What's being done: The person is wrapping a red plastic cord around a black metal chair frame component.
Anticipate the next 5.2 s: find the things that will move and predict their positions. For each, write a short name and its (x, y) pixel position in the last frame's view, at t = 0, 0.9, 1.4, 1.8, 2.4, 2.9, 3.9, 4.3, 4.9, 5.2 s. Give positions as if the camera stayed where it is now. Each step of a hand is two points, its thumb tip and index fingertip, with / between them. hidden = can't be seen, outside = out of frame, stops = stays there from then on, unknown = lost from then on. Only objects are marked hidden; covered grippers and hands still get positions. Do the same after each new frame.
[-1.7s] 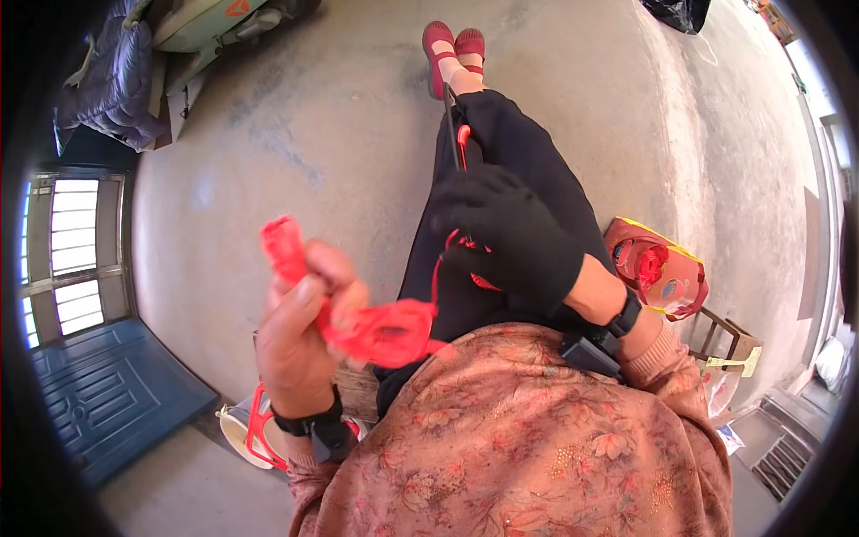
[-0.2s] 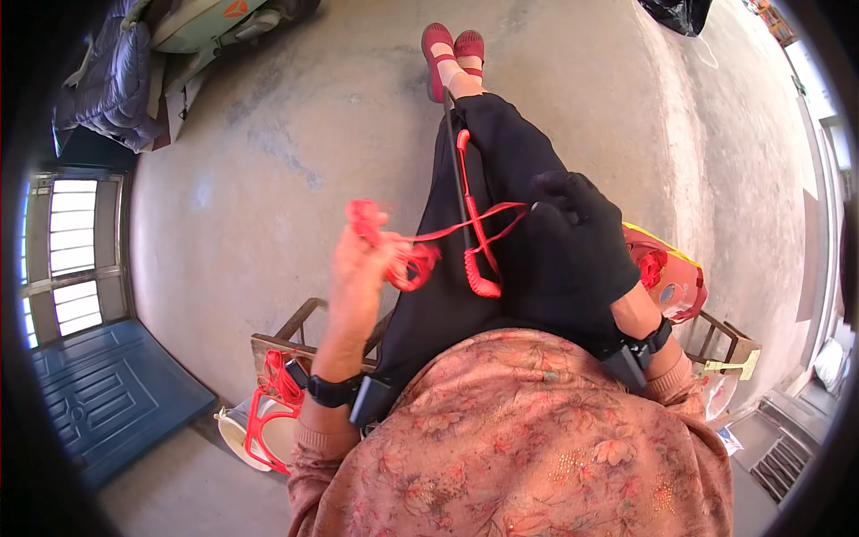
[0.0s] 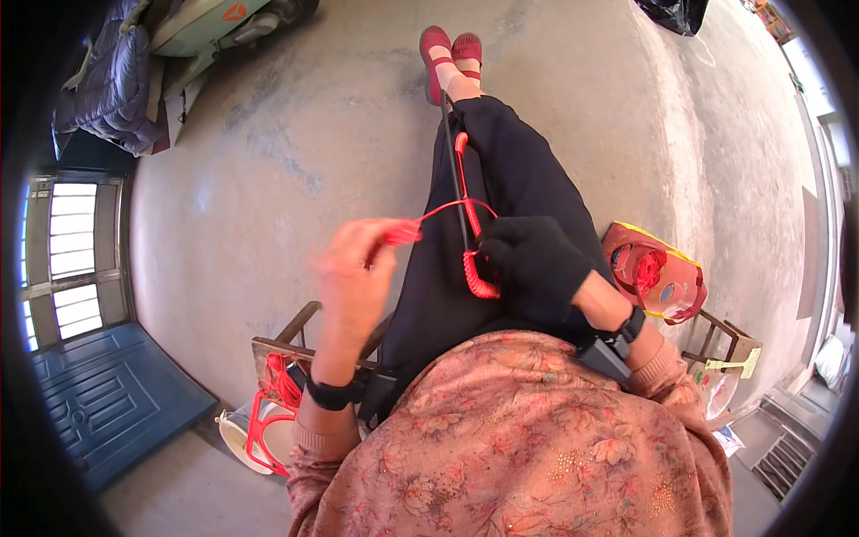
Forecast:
red plastic cord bundle: (399, 235) (536, 280) (540, 270) (511, 239) (334, 246) (412, 247) (446, 251) (598, 329) (495, 303) (573, 206)
left hand: (384, 238)/(382, 218) (354, 254)/(405, 246) (420, 319)/(430, 334) (438, 244)/(449, 224) (288, 235)/(307, 221) (427, 258)/(422, 232) (450, 251)/(452, 229) (425, 223)/(484, 211) (420, 298)/(432, 308) (409, 302)/(419, 312)
right hand: (494, 247)/(489, 239) (505, 262)/(503, 256) (542, 238)/(533, 226) (511, 213)/(510, 199) (464, 216)/(473, 165) (509, 227)/(495, 244) (482, 250)/(484, 238) (661, 239)/(626, 252) (464, 290)/(474, 273) (613, 159)/(597, 156)

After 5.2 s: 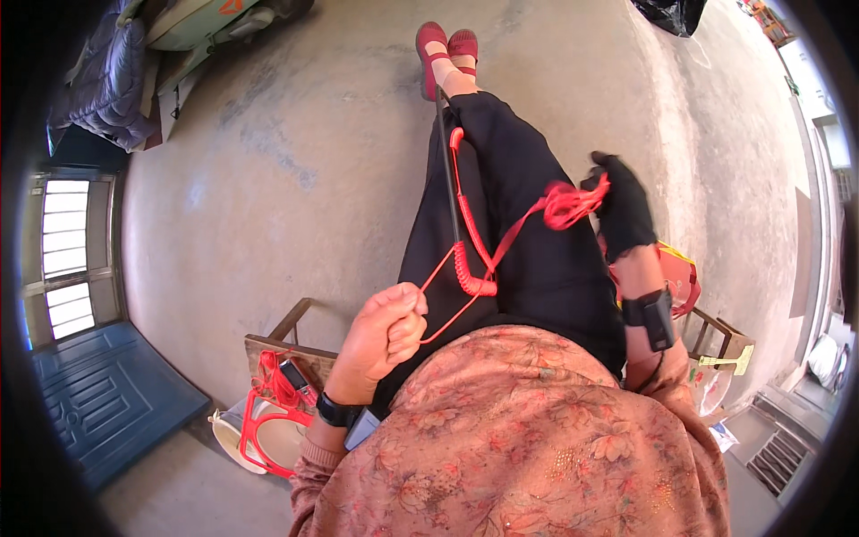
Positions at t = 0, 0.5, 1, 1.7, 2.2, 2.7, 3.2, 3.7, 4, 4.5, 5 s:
red plastic cord bundle: (570, 203) (490, 231) (380, 236) (445, 239) (381, 223) (533, 187) (541, 266) (511, 273) (511, 216) (376, 230) (403, 240)
left hand: (407, 298)/(417, 307) (458, 252)/(460, 233) (359, 221)/(368, 225) (483, 264)/(460, 234) (396, 232)/(401, 221) (425, 231)/(420, 203) (335, 247)/(393, 232) (357, 318)/(380, 333) (434, 231)/(448, 214) (358, 224)/(375, 214) (419, 247)/(411, 230)
right hand: (610, 158)/(594, 155) (478, 240)/(474, 206) (511, 192)/(512, 171) (505, 249)/(496, 228) (519, 215)/(511, 206) (542, 214)/(533, 199) (522, 257)/(510, 253) (493, 250)/(490, 252) (517, 210)/(516, 194) (498, 205)/(506, 163) (523, 230)/(518, 234)

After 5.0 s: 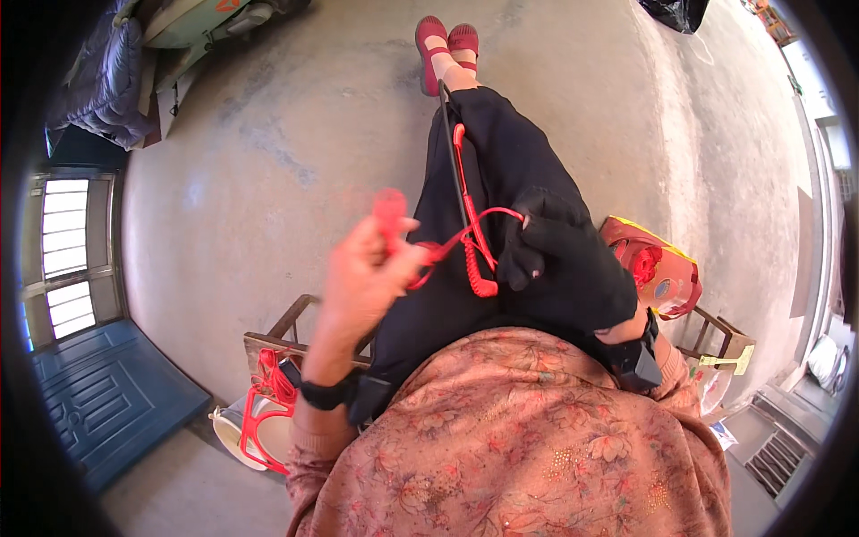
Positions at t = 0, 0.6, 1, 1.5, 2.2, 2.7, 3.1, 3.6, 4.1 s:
red plastic cord bundle: (400, 239) (394, 214) (530, 192) (557, 276) (482, 298) (492, 331) (563, 280) (577, 214) (465, 272)
black metal chair frame partly wrapped in red: (463, 203) (463, 203) (463, 203) (463, 203) (457, 204) (461, 224) (466, 202) stops
left hand: (417, 245)/(409, 229) (395, 231)/(386, 211) (429, 245)/(435, 223) (372, 245)/(412, 238) (451, 235)/(463, 243) (463, 279)/(471, 285) (422, 316)/(432, 332) (409, 259)/(423, 229) (449, 268)/(452, 258)
right hand: (523, 230)/(518, 234) (507, 226)/(502, 214) (544, 225)/(541, 209) (537, 257)/(514, 241) (465, 313)/(466, 261) (480, 341)/(472, 298) (557, 236)/(534, 245) (580, 205)/(574, 200) (504, 247)/(502, 229)

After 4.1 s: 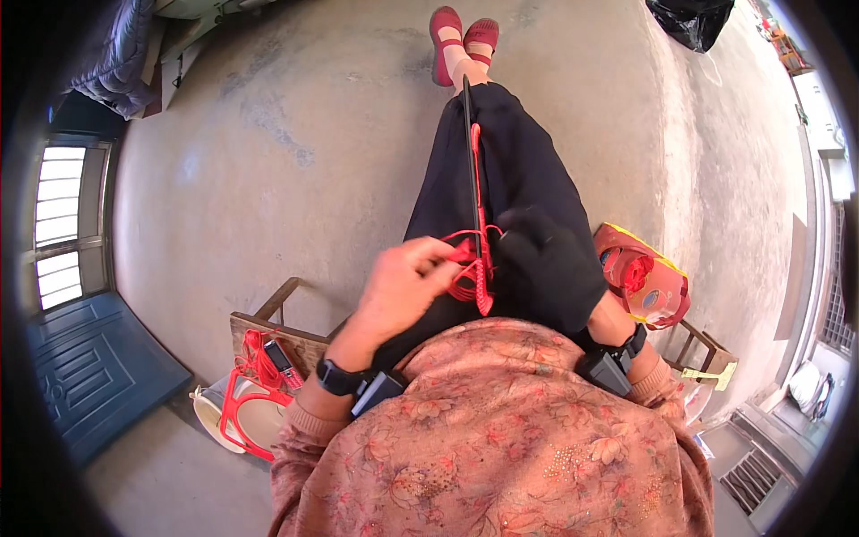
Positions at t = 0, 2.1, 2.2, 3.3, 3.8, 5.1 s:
red plastic cord bundle: (463, 266) (595, 379) (593, 373) (398, 299) (420, 324) (410, 303)
left hand: (447, 261)/(450, 251) (425, 225)/(492, 233) (414, 212)/(484, 220) (445, 256)/(443, 250) (406, 168)/(410, 173) (425, 173)/(424, 173)
right hand: (504, 245)/(503, 226) (585, 325)/(578, 308) (598, 347)/(583, 328) (389, 335)/(360, 319) (416, 353)/(400, 319) (391, 337)/(398, 326)

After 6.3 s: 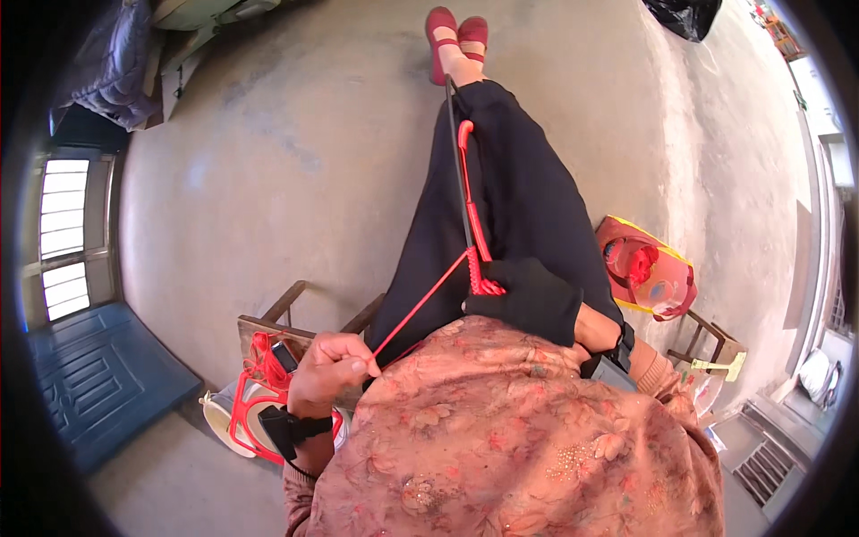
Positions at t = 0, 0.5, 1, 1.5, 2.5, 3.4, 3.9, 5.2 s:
red plastic cord bundle: (491, 287) (555, 174) (520, 173) (434, 235) (461, 255) (597, 294) (488, 280) (368, 236)
left hand: (362, 360)/(368, 374) (337, 205)/(343, 192) (421, 211)/(425, 204) (425, 223)/(435, 228) (482, 274)/(459, 254) (454, 251)/(505, 232) (376, 307)/(393, 311) (348, 227)/(361, 219)
right hand: (467, 302)/(480, 287) (595, 131)/(570, 130) (527, 162)/(519, 154) (514, 235)/(515, 200) (552, 288)/(553, 287) (567, 287)/(572, 261) (470, 296)/(473, 283) (504, 218)/(514, 180)

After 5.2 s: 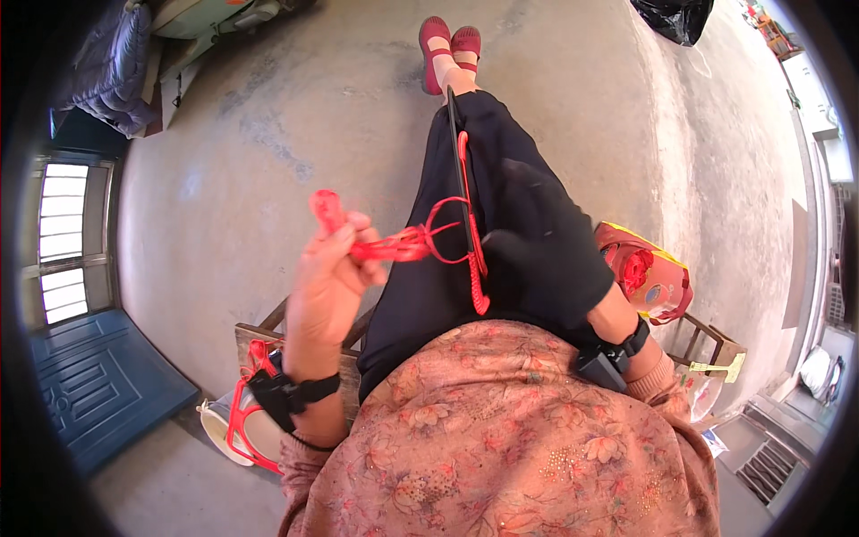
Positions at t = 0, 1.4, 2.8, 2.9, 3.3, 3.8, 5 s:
red plastic cord bundle: (365, 239) (455, 228) (475, 308) (475, 306) (479, 305) (477, 262) (386, 312)
black metal chair frame partly wrapped in red: (468, 212) (452, 189) (455, 209) (456, 207) (457, 211) (468, 198) (468, 198)
left hand: (346, 230)/(359, 222) (436, 279)/(435, 268) (446, 247)/(460, 255) (445, 246)/(459, 254) (448, 258)/(462, 265) (418, 264)/(423, 266) (402, 195)/(399, 192)
right hand: (500, 221)/(509, 184) (455, 272)/(451, 258) (465, 325)/(458, 286) (465, 324)/(462, 285) (466, 321)/(463, 281) (459, 274)/(459, 272) (383, 357)/(372, 323)

